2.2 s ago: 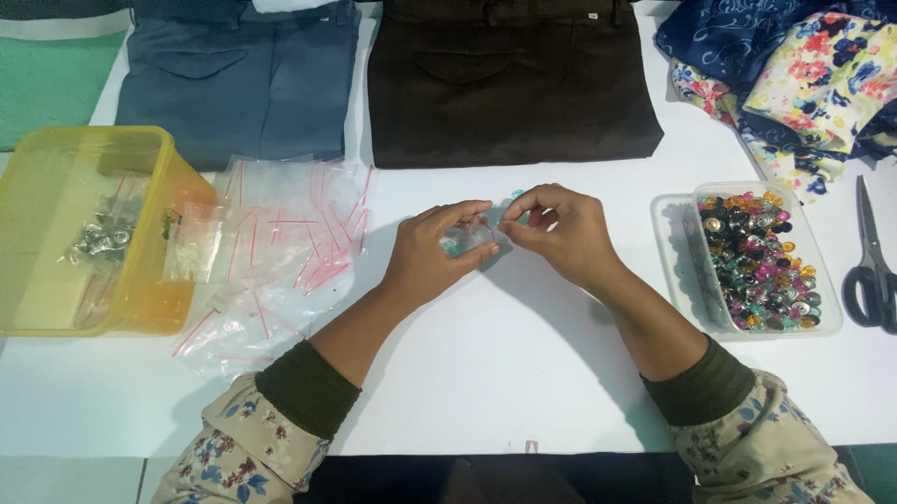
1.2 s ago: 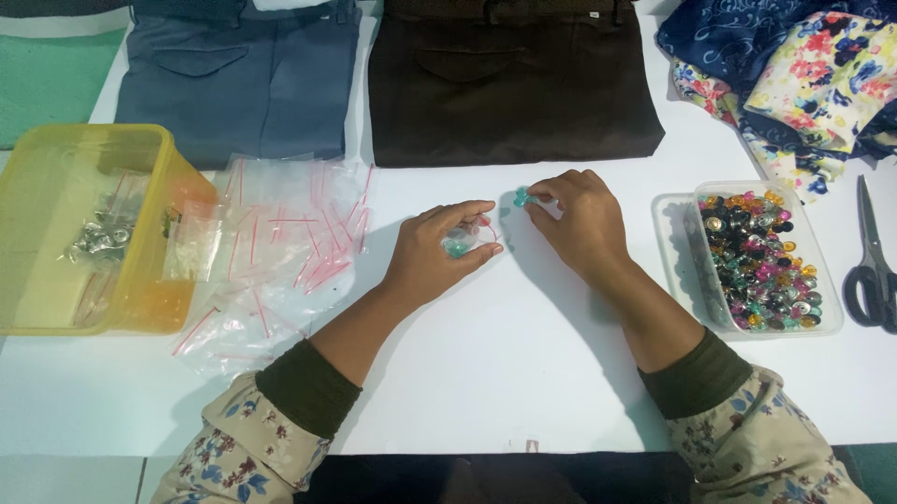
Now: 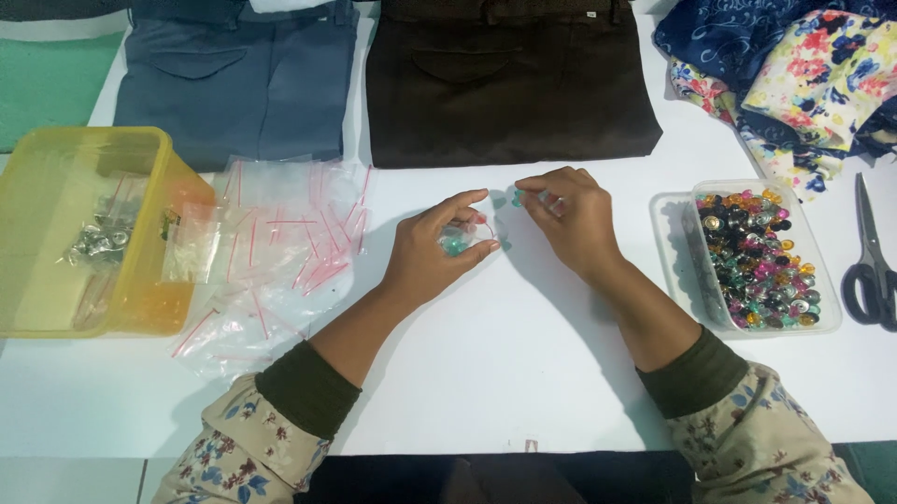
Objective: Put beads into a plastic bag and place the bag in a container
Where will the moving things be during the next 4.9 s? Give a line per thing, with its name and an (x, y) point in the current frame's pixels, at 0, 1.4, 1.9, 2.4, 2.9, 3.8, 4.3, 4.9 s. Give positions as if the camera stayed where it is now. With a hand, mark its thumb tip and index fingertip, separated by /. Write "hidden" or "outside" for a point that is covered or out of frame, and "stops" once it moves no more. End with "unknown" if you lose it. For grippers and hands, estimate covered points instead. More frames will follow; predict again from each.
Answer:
teal bead: (517, 197) (520, 190) (500, 202) hidden hidden hidden hidden hidden
left hand: (494, 247)/(485, 194) (491, 245)/(483, 193) (491, 245)/(479, 191) (490, 242)/(475, 182) (489, 242)/(475, 183) (491, 236)/(472, 177) (482, 230)/(479, 179) (479, 215)/(483, 224)
right hand: (526, 199)/(519, 187) (528, 199)/(519, 181) (505, 206)/(500, 196) (491, 212)/(481, 201) (535, 199)/(522, 192) (491, 218)/(479, 209) (487, 222)/(483, 223) (485, 218)/(482, 209)

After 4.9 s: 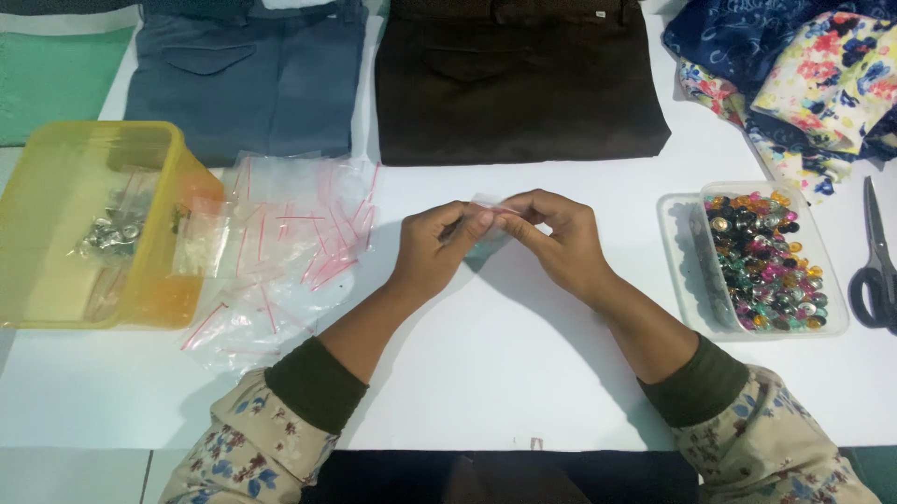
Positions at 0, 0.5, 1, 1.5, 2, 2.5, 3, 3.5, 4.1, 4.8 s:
small clear zip bag: (485, 224) (478, 243) (215, 257) (63, 237) (147, 235) (87, 269) hidden hidden hidden hidden
left hand: (490, 213)/(494, 222) (470, 220)/(467, 215) (157, 234)/(143, 232) (18, 246)/(0, 226) (118, 272)/(122, 258) (33, 252)/(36, 233) (478, 279)/(484, 263) (686, 262)/(694, 246) (725, 212)/(729, 201) (744, 226)/(746, 226)
right hand: (495, 216)/(493, 207) (505, 205)/(498, 218) (255, 237)/(271, 239) (103, 227)/(108, 211) (199, 233)/(201, 225) (153, 193)/(158, 183) (545, 279)/(539, 270) (801, 268)/(792, 241) (790, 214)/(776, 195) (773, 237)/(759, 223)

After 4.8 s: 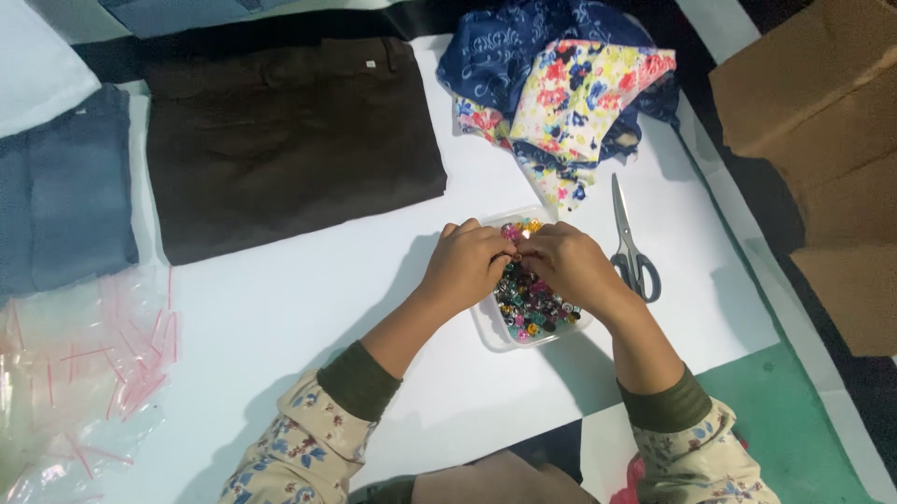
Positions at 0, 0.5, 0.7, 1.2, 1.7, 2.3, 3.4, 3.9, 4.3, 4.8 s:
left hand: (506, 256)/(511, 253) (518, 318)/(519, 297) (511, 310)/(517, 292) (523, 290)/(522, 280) (519, 296)/(519, 290) (507, 295)/(516, 278) (326, 259)/(322, 246) (343, 267)/(343, 248) (495, 301)/(501, 291) (521, 291)/(524, 284)
right hand: (525, 264)/(515, 252) (544, 329)/(533, 306) (538, 320)/(531, 303) (551, 302)/(543, 284) (537, 304)/(529, 291) (526, 309)/(517, 298) (338, 251)/(339, 246) (362, 275)/(350, 258) (544, 288)/(531, 273) (547, 297)/(542, 280)

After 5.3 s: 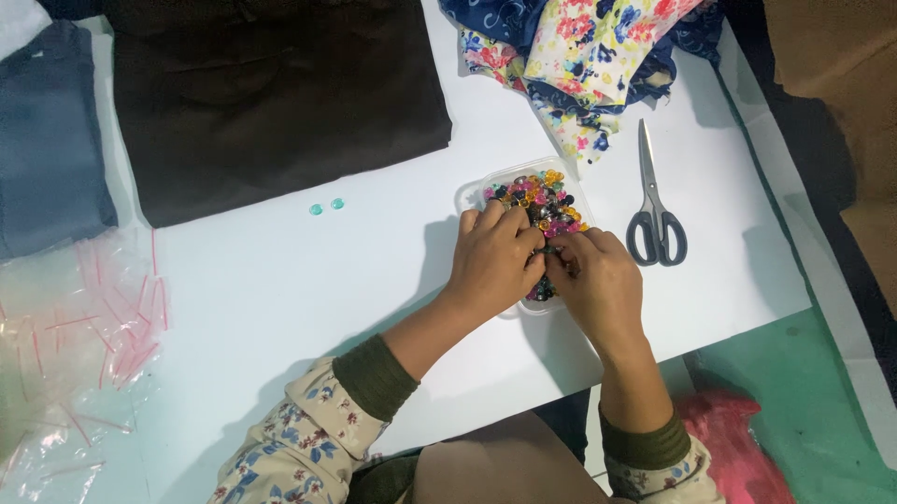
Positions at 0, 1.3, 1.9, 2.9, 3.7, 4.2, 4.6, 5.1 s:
teal bead: hidden (412, 225) (330, 229) hidden (318, 219) stops
left hand: (537, 255)/(535, 247) (411, 229)/(413, 217) (322, 233)/(321, 230) (312, 221)/(292, 199) (532, 282)/(543, 278) (524, 272)/(527, 278) (540, 274)/(541, 266) (356, 245)/(346, 242)
right hand: (552, 261)/(554, 244) (451, 237)/(455, 221) (353, 221)/(348, 214) (382, 238)/(383, 233) (570, 285)/(563, 276) (561, 281)/(558, 269) (562, 272)/(564, 259) (401, 255)/(402, 246)

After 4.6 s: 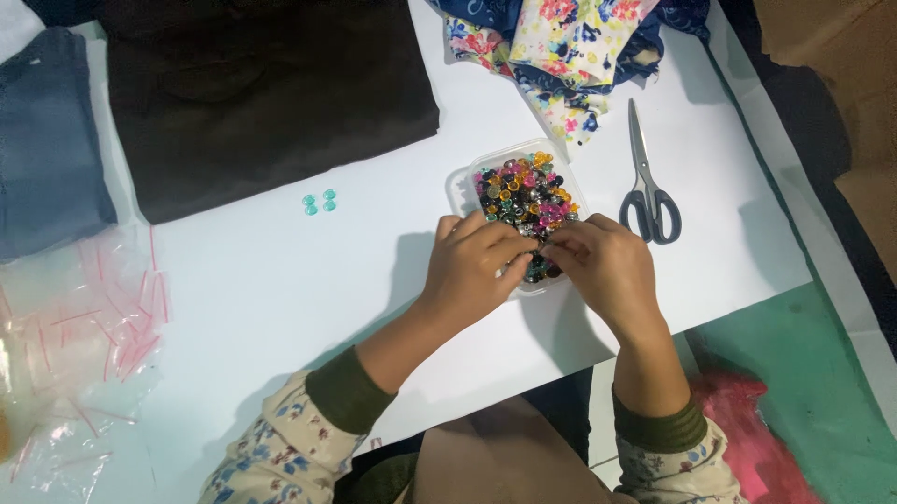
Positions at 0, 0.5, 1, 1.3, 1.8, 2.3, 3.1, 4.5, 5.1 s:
left hand: (530, 253)/(530, 245) (346, 232)/(336, 229) (312, 227)/(310, 223) (320, 238)/(313, 228) (321, 230)/(311, 228) (514, 276)/(519, 273) (520, 258)/(524, 264) (522, 268)/(530, 252) (522, 260)/(530, 253)
right hand: (554, 253)/(555, 239) (391, 239)/(391, 231) (339, 233)/(337, 223) (344, 225)/(339, 212) (349, 232)/(343, 224) (571, 241)/(564, 228) (576, 263)/(574, 259) (596, 257)/(593, 255) (580, 258)/(587, 252)

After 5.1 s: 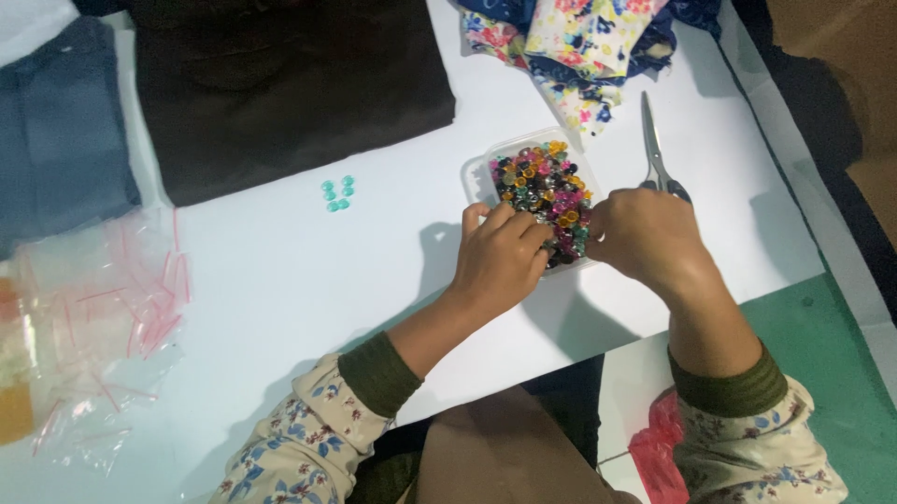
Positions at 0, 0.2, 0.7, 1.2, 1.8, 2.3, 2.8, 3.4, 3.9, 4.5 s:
small clear zip bag: hidden hidden hidden hidden hidden (110, 294) (254, 198) (288, 242) (273, 261) (263, 276)
teal bead: hidden hidden (352, 212) (336, 219) (308, 229) (308, 229) hidden hidden hidden hidden
left hand: (537, 244)/(544, 237) (476, 242)/(483, 224) (329, 236)/(326, 225) (321, 239)/(316, 222) (108, 322)/(101, 293) (87, 302)/(83, 297) (237, 210)/(249, 205) (280, 249)/(283, 241) (287, 250)/(264, 259) (301, 291)/(261, 257)
right hand: (594, 242)/(601, 237) (517, 227)/(527, 210) (365, 214)/(362, 205) (351, 212)/(350, 205) (168, 281)/(141, 274) (126, 277)/(120, 277) (293, 200)/(292, 201) (299, 236)/(292, 234) (274, 262)/(265, 243) (279, 271)/(268, 266)

